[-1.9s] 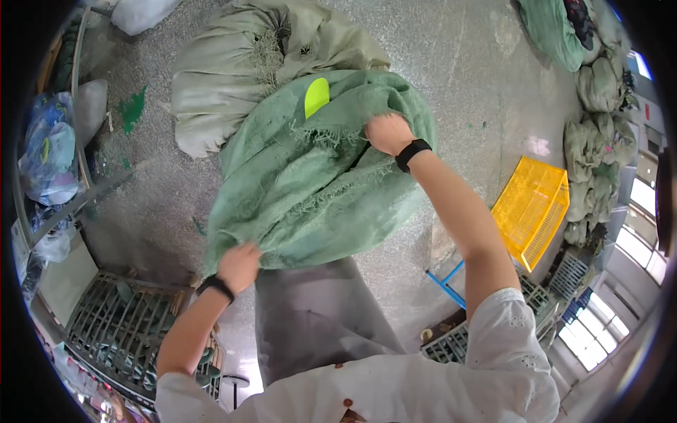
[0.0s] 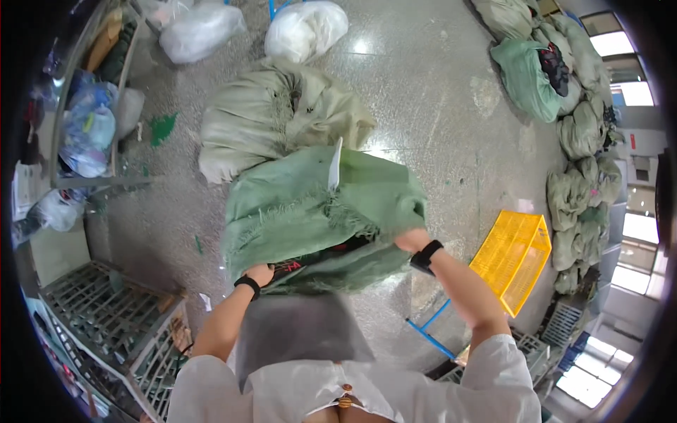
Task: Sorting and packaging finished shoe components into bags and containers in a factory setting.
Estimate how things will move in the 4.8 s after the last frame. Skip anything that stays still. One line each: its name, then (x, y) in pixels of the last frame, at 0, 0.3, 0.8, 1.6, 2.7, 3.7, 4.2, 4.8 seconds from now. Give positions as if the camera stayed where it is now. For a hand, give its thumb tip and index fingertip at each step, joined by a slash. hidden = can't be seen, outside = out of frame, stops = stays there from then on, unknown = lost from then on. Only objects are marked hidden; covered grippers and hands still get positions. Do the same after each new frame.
green woven sack: (323, 217) (355, 270) (297, 235) (297, 235) hidden hidden hidden hidden
strung bundle of black-red shoe uppers: (301, 262) (253, 297) hidden hidden hidden hidden (31, 142) (37, 133)
strung bundle of black-red shoe uppers: hidden (380, 227) (378, 294) hidden hidden hidden hidden hidden
left hand: (273, 262)/(260, 245) (147, 300)/(145, 273) unknown
right hand: (393, 229)/(392, 225) (420, 220)/(421, 215) (445, 297)/(465, 288) unknown

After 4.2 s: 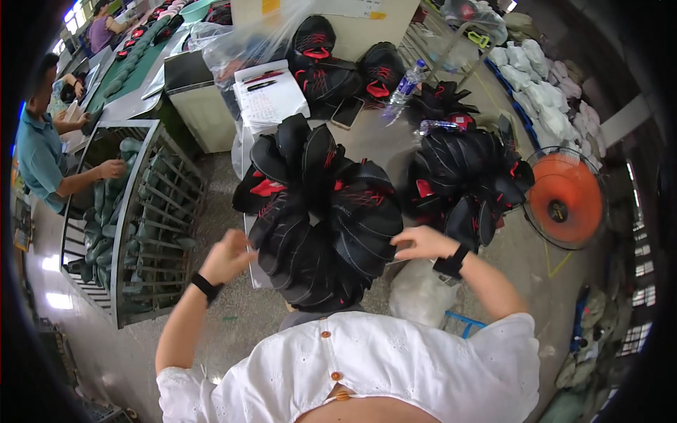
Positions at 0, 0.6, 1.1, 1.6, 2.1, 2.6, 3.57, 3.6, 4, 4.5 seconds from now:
strung bundle of black-red shoe uppers: (317, 217) (327, 223) (372, 59) (342, 203) (336, 204) (342, 206) (330, 197) (330, 199) (337, 197) (337, 209)
white tie string: hidden hidden hidden hidden hidden hidden (327, 165) (328, 166) (352, 174) (343, 179)
left hand: (252, 254)/(245, 238) (299, 176)/(289, 170) (147, 13)/(125, 32) (258, 260)/(259, 252) (306, 271)/(317, 259) (282, 244)/(271, 229) (315, 185)/(315, 175) (315, 187)/(316, 177) (325, 188)/(317, 183) (329, 184)/(321, 188)
right hand: (397, 252)/(398, 238) (373, 207)/(369, 178) (480, 210)/(483, 180) (387, 292)/(384, 287) (382, 230)/(412, 217) (398, 253)/(404, 247) (340, 163)/(338, 153) (347, 164)/(346, 157) (391, 179)/(390, 177) (363, 175)/(358, 176)

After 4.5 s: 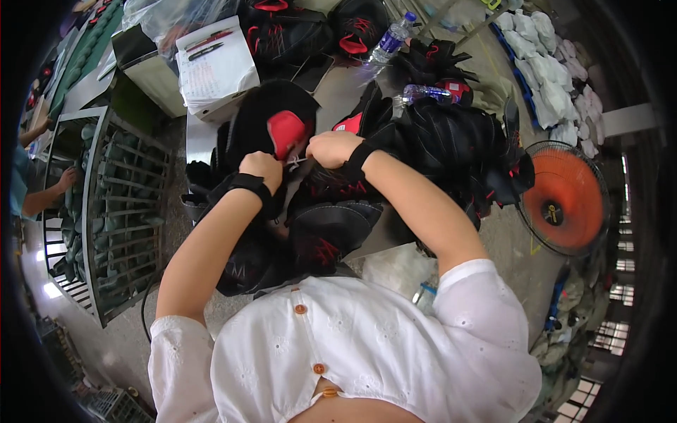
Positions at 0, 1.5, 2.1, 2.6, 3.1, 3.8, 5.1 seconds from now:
strung bundle of black-red shoe uppers: (291, 196) (278, 193) (275, 200) (274, 201) (243, 198) (245, 198) (239, 199)
short stack of black-red shoe uppers: hidden hidden hidden hidden (345, 179) (344, 169) (335, 168)
white tie string: (296, 161) (297, 113) (310, 122) (278, 117) (265, 117) (246, 117) (275, 206)
left hand: (280, 168)/(272, 171) (283, 152)/(276, 152) (276, 138)/(272, 141) (271, 146)/(266, 147) (241, 132)/(237, 134) (252, 145)/(247, 132) (285, 291)/(291, 277)
right hand: (320, 157)/(315, 156) (294, 134)/(294, 125) (293, 133)/(297, 133) (302, 148)/(306, 149) (376, 108)/(381, 122) (242, 124)/(244, 142) (349, 211)/(394, 177)

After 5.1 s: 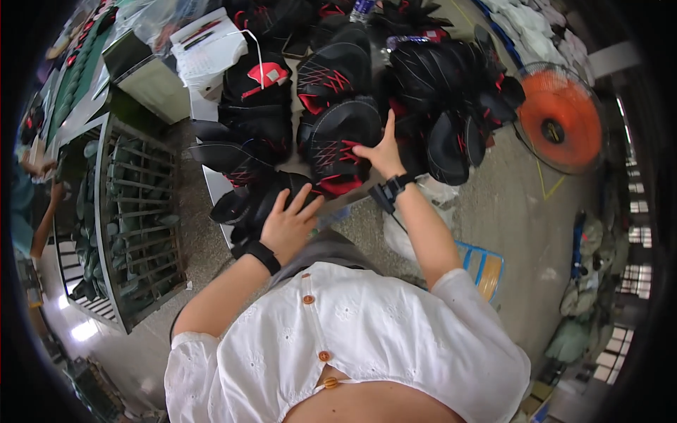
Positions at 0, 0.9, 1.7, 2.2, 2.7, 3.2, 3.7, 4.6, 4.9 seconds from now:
strung bundle of black-red shoe uppers: (252, 153) (259, 137) stops
short stack of black-red shoe uppers: (338, 111) (346, 105) (346, 107) (339, 100) (366, 103) (437, 42) (84, 206) (81, 85) (85, 35)
left hand: (309, 233)/(313, 218) (300, 155)/(297, 158) (327, 45)/(306, 40) (313, 38)/(294, 54) (346, 98)/(356, 72) (331, 102)/(385, 12) (55, 213)/(55, 191) (63, 94)/(65, 85) (68, 52)/(68, 46)
right hand: (359, 150)/(394, 112) (381, 150)/(403, 113) (375, 161)/(399, 140) (370, 162)/(391, 143) (384, 152)/(388, 137) (393, 188)/(412, 147) (118, 245)/(125, 182) (89, 72)/(103, 55) (91, 27)/(101, 10)

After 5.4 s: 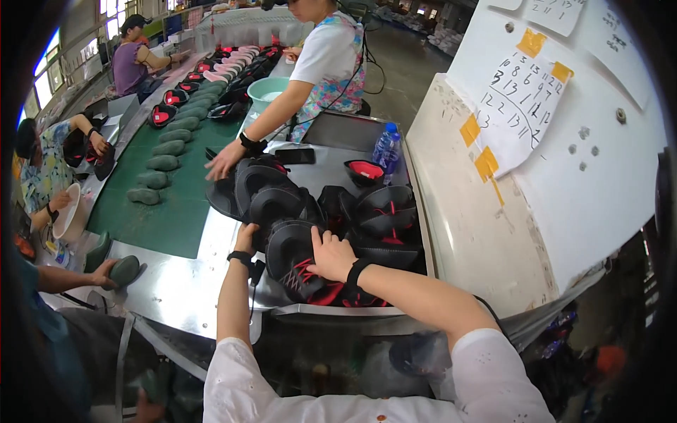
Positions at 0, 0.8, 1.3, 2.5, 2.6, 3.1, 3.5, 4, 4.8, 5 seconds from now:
left hand: (254, 225)/(257, 216) (423, 261)/(434, 248) (503, 421)/(513, 419) unknown
right hand: (312, 266)/(313, 227) (601, 351)/(611, 332) outside unknown

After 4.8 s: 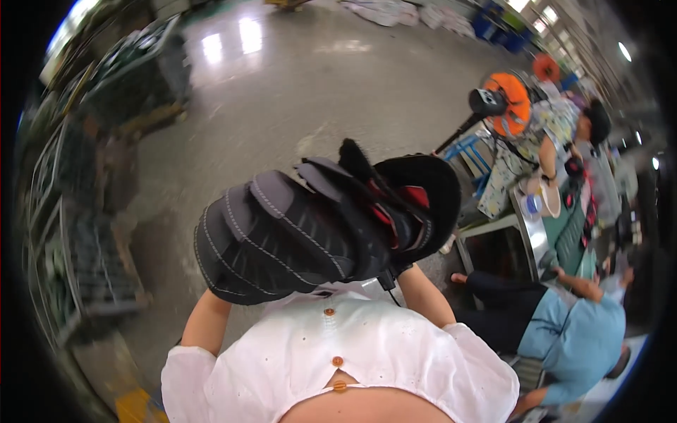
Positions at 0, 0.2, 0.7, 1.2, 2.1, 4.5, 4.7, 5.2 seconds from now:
strung bundle of black-red shoe uppers: (328, 227) (341, 162) (321, 67) (390, 53) (540, 68) hidden hidden hidden
white tie string: (422, 176) (404, 130) (372, 64) (405, 72) hidden (392, 51) (372, 59) (362, 166)
left hand: (266, 261)/(262, 265) (278, 195)/(273, 197) (285, 112)/(281, 109) (361, 61)/(359, 58) (527, 61)/(527, 62) (405, 53)/(399, 51) (386, 60)/(379, 61) (416, 166)/(412, 161)
right hand: (371, 230)/(363, 225) (374, 174)/(368, 170) (372, 67)/(375, 72) (416, 66)/(413, 66) (537, 80)/(532, 79) (387, 53)/(394, 59) (357, 57)/(370, 62) (293, 162)/(294, 171)

